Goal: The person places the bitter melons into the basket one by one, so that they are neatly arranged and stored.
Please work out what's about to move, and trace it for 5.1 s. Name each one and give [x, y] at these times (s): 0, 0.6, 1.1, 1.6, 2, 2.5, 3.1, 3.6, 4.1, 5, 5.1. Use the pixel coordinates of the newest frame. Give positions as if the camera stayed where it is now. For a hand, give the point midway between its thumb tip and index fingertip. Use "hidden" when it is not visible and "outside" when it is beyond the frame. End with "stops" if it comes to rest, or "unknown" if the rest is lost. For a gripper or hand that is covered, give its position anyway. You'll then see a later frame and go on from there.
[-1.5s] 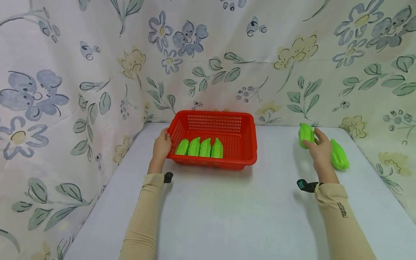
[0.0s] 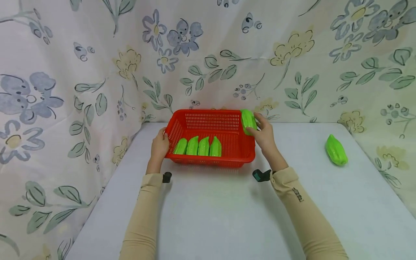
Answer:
green bitter melon: [248, 121] [234, 129] [228, 136] [227, 141] [226, 143] [226, 147] stops
right hand: [251, 120] [236, 126] [229, 131] [226, 135] [226, 137] [225, 141] [226, 143] [226, 139] [227, 130] [238, 117] [241, 116]

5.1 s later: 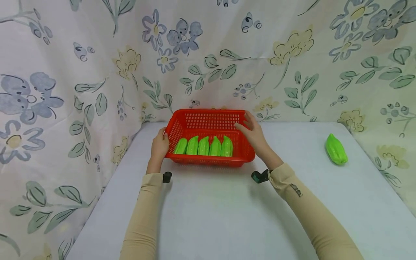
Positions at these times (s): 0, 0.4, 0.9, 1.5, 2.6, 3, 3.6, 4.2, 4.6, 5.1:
right hand: [241, 116] [258, 115] unknown

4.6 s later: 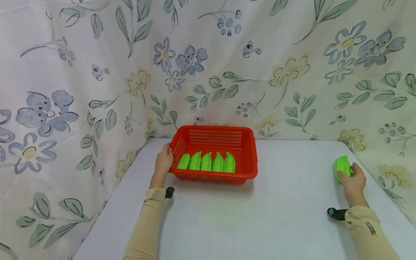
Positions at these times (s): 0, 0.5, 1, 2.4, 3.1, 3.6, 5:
green bitter melon: [343, 168] [342, 168] [338, 166] [294, 136] [272, 133] [256, 135] [238, 149]
right hand: [351, 167] [351, 167] [346, 164] [300, 134] [277, 132] [259, 133] [237, 145]

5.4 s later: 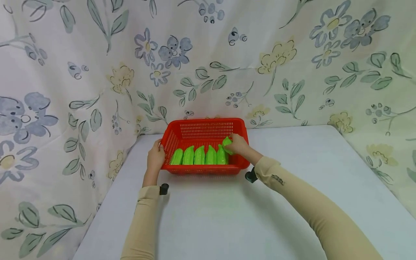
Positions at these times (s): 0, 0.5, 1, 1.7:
green bitter melon: [228, 146] [229, 148] [231, 151] [233, 153]

